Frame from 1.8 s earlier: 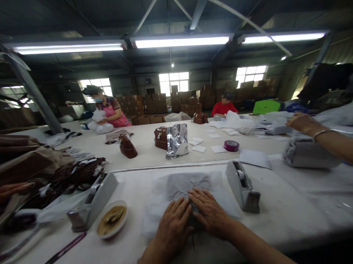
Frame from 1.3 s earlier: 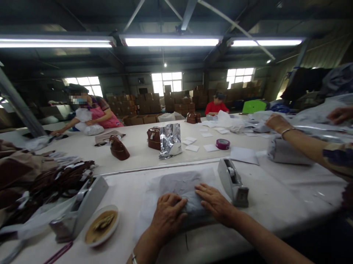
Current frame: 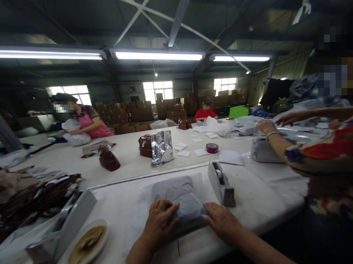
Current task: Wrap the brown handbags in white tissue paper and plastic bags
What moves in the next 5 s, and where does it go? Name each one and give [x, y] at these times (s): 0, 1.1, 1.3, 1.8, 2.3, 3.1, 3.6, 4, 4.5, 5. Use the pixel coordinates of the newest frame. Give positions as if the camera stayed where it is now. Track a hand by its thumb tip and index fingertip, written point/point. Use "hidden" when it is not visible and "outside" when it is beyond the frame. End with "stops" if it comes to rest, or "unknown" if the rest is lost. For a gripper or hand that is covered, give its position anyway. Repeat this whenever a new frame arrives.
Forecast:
handbag wrapped in white tissue paper: [175, 203] [177, 201] [177, 199] [176, 204] [174, 204] [176, 203] [175, 202] [176, 203] [173, 208] [170, 210]
strip of clear tape: hidden [228, 185] [230, 192] [220, 202] [184, 197] [184, 193] hidden hidden hidden hidden
left hand: [178, 220]/[179, 204] [177, 218]/[179, 203] [177, 218]/[179, 203] [177, 220]/[179, 204] [177, 221]/[180, 204] [178, 219]/[186, 198] [177, 220]/[186, 198] [179, 219]/[184, 198] [159, 217]/[156, 209] [156, 212]/[153, 218]
right hand: [206, 220]/[202, 207] [232, 188]/[231, 192] [231, 194]/[232, 200] [224, 203]/[220, 202] [193, 210]/[186, 197] [196, 210]/[185, 195] [187, 203]/[183, 192] [185, 214]/[181, 196] stops

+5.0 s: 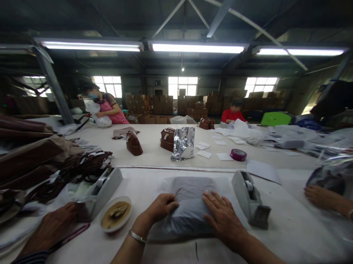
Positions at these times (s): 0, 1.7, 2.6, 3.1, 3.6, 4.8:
strip of clear tape: hidden [260, 198] [265, 210] [208, 206] hidden [183, 196]
right hand: [205, 216]/[201, 198] [267, 200]/[263, 203] [266, 212]/[267, 219] [220, 233]/[209, 208] unknown

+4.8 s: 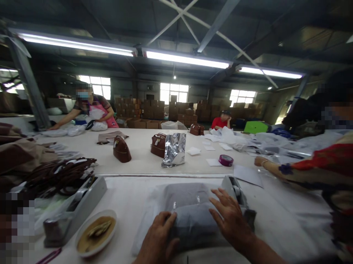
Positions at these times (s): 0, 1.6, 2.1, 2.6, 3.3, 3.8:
handbag wrapped in white tissue paper: [189, 214] [191, 209] hidden hidden [197, 212] [197, 212]
strip of clear tape: hidden [247, 202] [252, 213] [248, 231] [225, 246] [197, 190]
left hand: [170, 240]/[176, 214] [191, 228]/[193, 217] unknown
right hand: [211, 210]/[207, 201] [252, 204]/[251, 207] [253, 214]/[254, 222] [251, 232]/[253, 240] [233, 253]/[224, 254] [235, 244]/[224, 236]

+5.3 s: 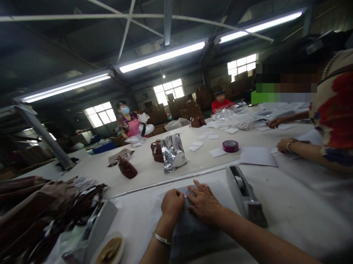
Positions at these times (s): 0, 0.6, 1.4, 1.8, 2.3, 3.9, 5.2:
left hand: [181, 194]/[182, 197] [180, 195]/[176, 193] [172, 206]/[173, 196] [149, 229]/[149, 214] [170, 237]/[169, 216] unknown
right hand: [188, 208]/[186, 197] [188, 208]/[186, 198] [196, 205]/[193, 191] [210, 212]/[206, 198] [206, 224]/[203, 206] [230, 224]/[235, 218] [214, 188]/[216, 193]

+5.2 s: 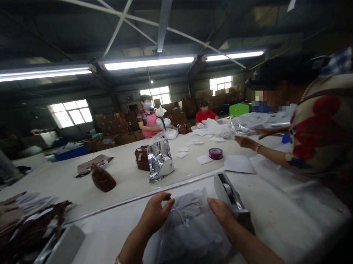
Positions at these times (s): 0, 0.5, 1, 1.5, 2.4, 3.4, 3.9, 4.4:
handbag wrapped in white tissue paper: [190, 231] [191, 230] [197, 224] [196, 222] [193, 225] [178, 239] [174, 239] [180, 241]
left hand: [172, 198]/[172, 195] [191, 190]/[187, 188] [202, 194]/[199, 195] [202, 196]/[201, 194] [200, 187]/[197, 183] [162, 238]/[157, 221] [150, 221]/[150, 208] [149, 221]/[150, 213]
right hand: [207, 198]/[208, 203] [203, 198]/[200, 203] unknown

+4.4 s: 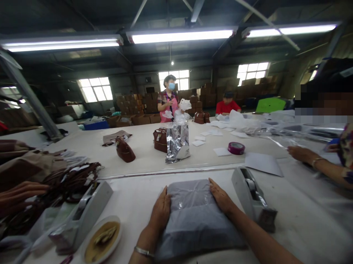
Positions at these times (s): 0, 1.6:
left hand: [167, 194]/[166, 188] outside/[175, 259]
right hand: [211, 185]/[208, 178] outside/[221, 249]

